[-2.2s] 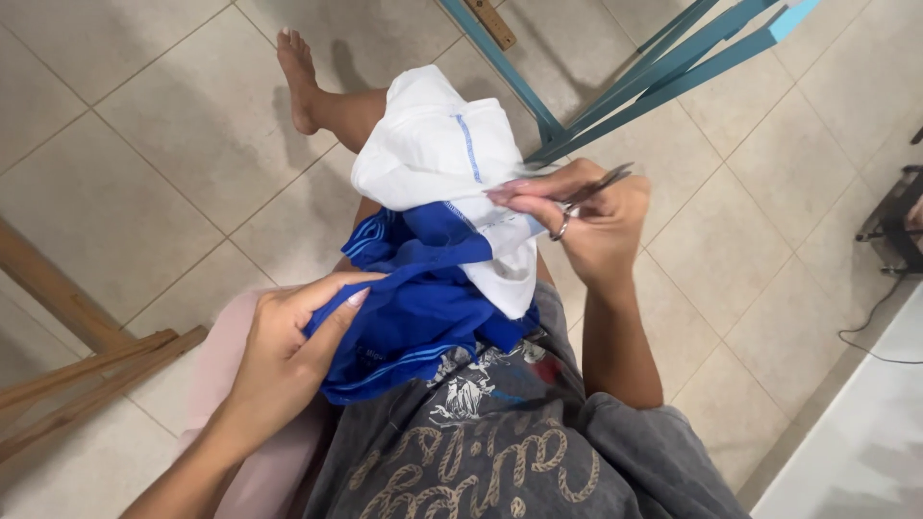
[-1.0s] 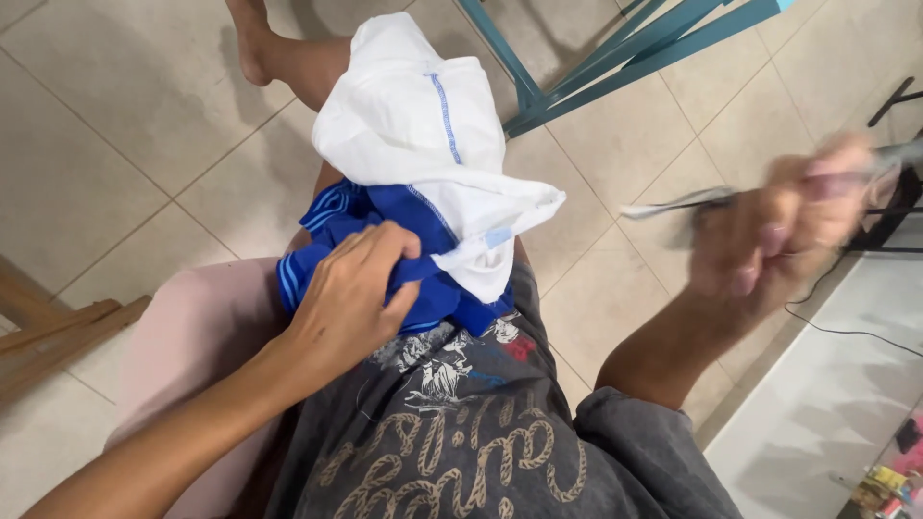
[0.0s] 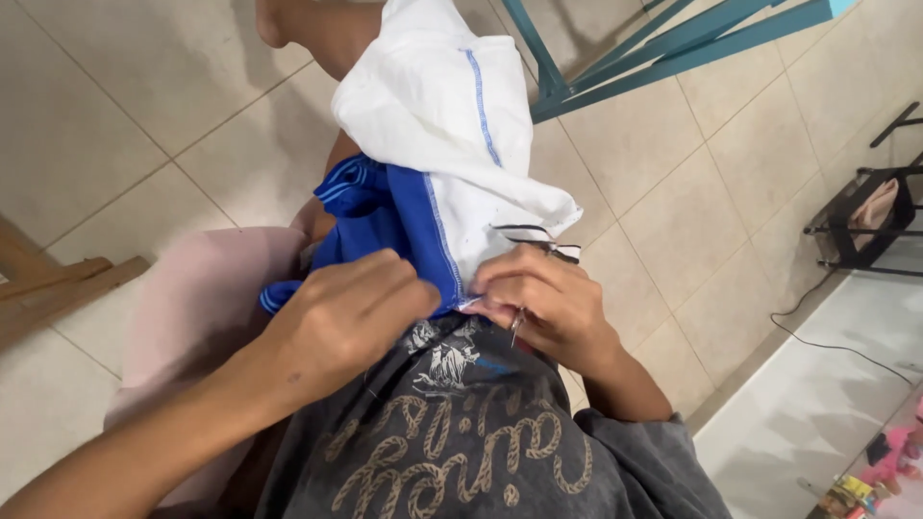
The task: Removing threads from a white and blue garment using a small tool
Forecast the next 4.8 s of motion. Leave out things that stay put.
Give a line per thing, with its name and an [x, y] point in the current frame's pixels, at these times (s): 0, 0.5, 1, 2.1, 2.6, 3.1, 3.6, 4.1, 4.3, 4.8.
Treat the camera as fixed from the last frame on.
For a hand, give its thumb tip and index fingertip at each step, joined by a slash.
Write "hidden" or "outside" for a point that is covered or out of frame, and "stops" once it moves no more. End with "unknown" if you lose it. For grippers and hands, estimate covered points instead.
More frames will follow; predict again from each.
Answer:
white and blue garment: [433, 173] [437, 172] [442, 171] [436, 174] [449, 164] [440, 156] [464, 151] [479, 152] [482, 147] [492, 151]
small metal scissors: [519, 317] [620, 337] [828, 335] hidden hidden hidden [552, 229] [565, 228] [584, 239] [543, 268]
left hand: [403, 284]/[415, 314] [433, 293]/[417, 321] [442, 310]/[414, 343] [401, 294]/[448, 255] [420, 257]/[431, 248] [412, 294]/[470, 212] [387, 223]/[396, 225] [503, 256]/[504, 202] [495, 211]/[503, 204] [519, 228]/[522, 233]
right hand: [467, 310]/[481, 301] [580, 324]/[556, 316] [739, 291]/[760, 289] unknown

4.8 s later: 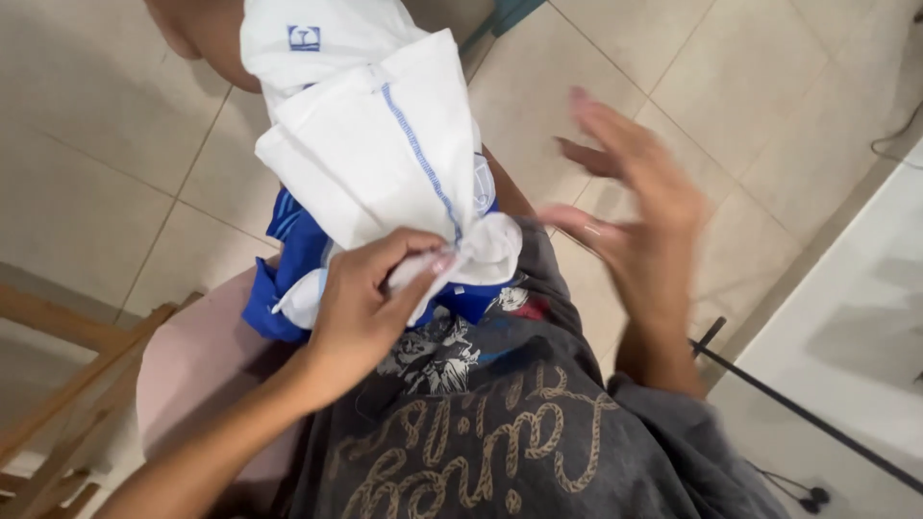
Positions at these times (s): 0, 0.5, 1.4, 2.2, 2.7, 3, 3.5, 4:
white and blue garment: [387, 173] [374, 189] [374, 194] [376, 190] [375, 187] [380, 178] [402, 171] [366, 149]
small metal scissors: [493, 286] [467, 317] [467, 324] [465, 318] [515, 292] [553, 296] [641, 288] [521, 195]
left hand: [445, 257]/[457, 254] [426, 292]/[434, 274] [413, 298]/[426, 275] [418, 303]/[427, 286] [418, 295]/[414, 279] [406, 272]/[395, 299] [351, 123]/[360, 142] [264, 65]/[250, 31]
right hand: [521, 219]/[566, 126] [435, 349]/[450, 302] [434, 369]/[438, 324] [428, 367]/[443, 341] [449, 278]/[466, 266] [503, 276]/[503, 267] [591, 271]/[592, 264] [472, 209]/[471, 194]

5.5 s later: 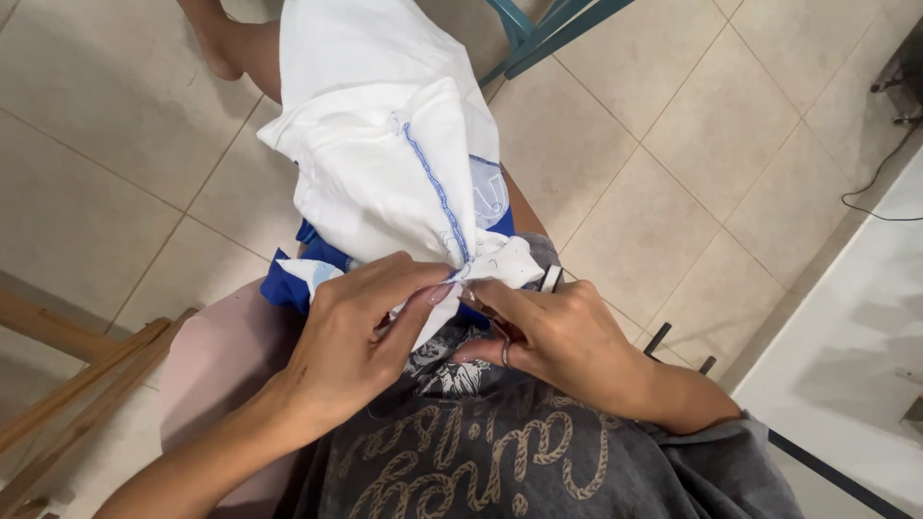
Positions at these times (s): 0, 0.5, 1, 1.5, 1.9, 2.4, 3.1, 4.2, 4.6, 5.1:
small metal scissors: [493, 320] [489, 315] [492, 310] [494, 314] [498, 310] [496, 311] [522, 332] [495, 314] [487, 308] [489, 306]
right hand: [458, 364]/[472, 296] [460, 357]/[465, 296] [465, 352]/[463, 301] [465, 361]/[469, 308] [470, 354]/[469, 305] [468, 358]/[469, 308] [481, 365]/[486, 316] [480, 354]/[486, 328] [452, 341]/[468, 308] [455, 338]/[465, 310]

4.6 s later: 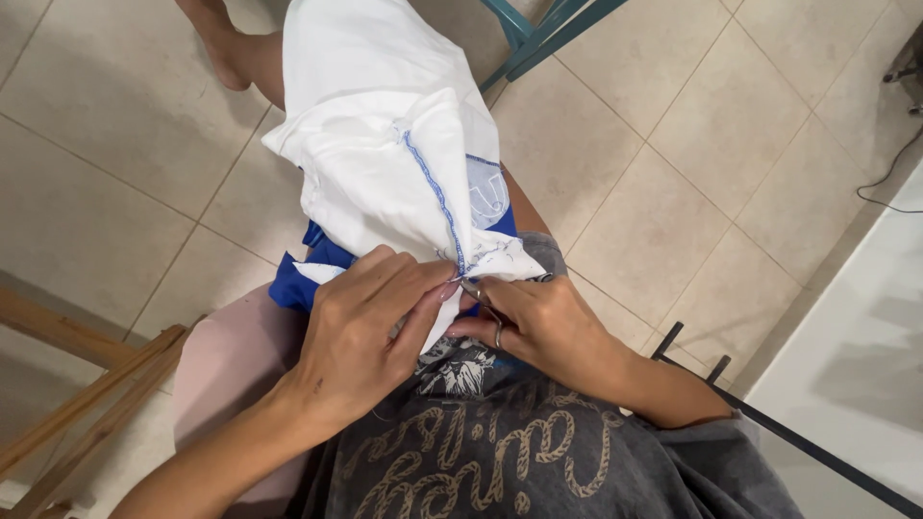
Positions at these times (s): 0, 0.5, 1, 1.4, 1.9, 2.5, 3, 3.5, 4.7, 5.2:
small metal scissors: [487, 307] [490, 305] [492, 313] [489, 308] [493, 307] [494, 313] [497, 303] [548, 263] [485, 300] [487, 300]
left hand: [447, 284]/[456, 269] [445, 286]/[457, 277] [445, 287]/[458, 280] [442, 286]/[458, 272] [441, 286]/[460, 273] [437, 286]/[459, 273] [436, 286]/[459, 271] [421, 277]/[452, 265] [446, 278]/[455, 263] [447, 278]/[457, 269]
right hand: [454, 340]/[469, 307] [457, 337]/[466, 310] [456, 350]/[468, 319] [458, 354]/[471, 324] [460, 347]/[478, 327] [463, 360]/[476, 337] [468, 348]/[479, 334] [488, 264]/[489, 249] [453, 342]/[467, 307] [458, 342]/[480, 319]

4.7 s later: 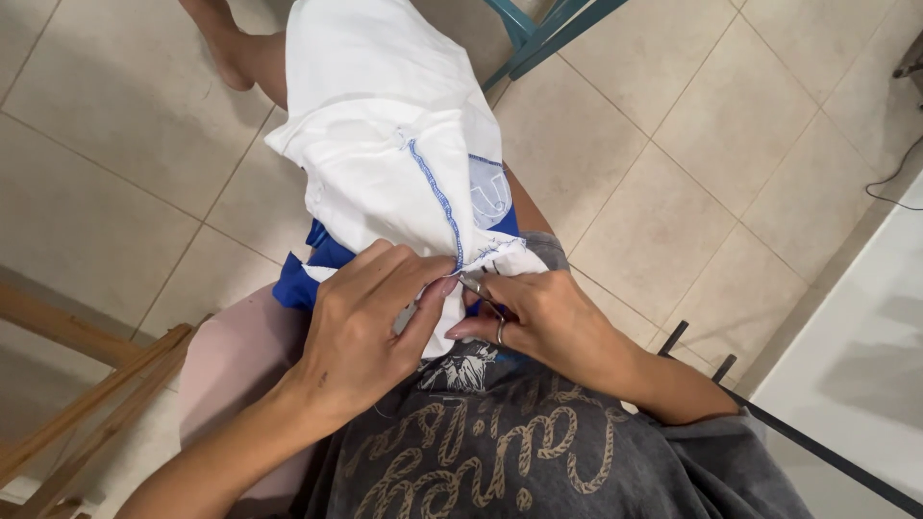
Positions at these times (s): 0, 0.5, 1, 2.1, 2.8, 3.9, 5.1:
small metal scissors: [486, 300] [488, 300] [491, 306] [492, 311] [491, 307] [495, 305] [586, 290]
left hand: [446, 279]/[455, 264] [447, 279]/[457, 269] [446, 281]/[457, 269] [443, 281]/[457, 267] [438, 283]/[459, 271] [437, 284]/[461, 269] [473, 307]/[480, 301]
right hand: [455, 342]/[468, 308] [459, 342]/[481, 319] [462, 353]/[482, 327] [463, 358]/[483, 338] [461, 355]/[484, 340] [460, 352]/[484, 341] [527, 264]/[519, 272]

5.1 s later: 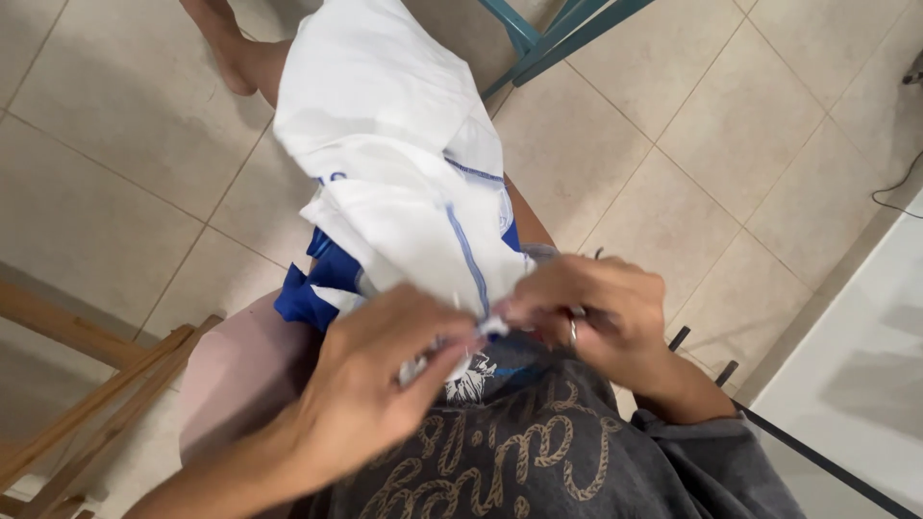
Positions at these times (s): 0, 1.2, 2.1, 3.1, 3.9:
white and blue garment: [401, 187] [404, 209] [408, 206] [408, 204] [413, 196]
small metal scissors: [580, 319] [496, 319] [502, 320] [551, 311] [559, 307]
left hand: [467, 332]/[474, 327] [453, 302]/[465, 287] [454, 307]/[472, 288] [454, 304]/[469, 280] [451, 294]/[453, 282]
right hand: [522, 292]/[514, 298] [466, 368]/[480, 336] [468, 361]/[483, 350] [488, 325]/[497, 280] [510, 292]/[509, 283]

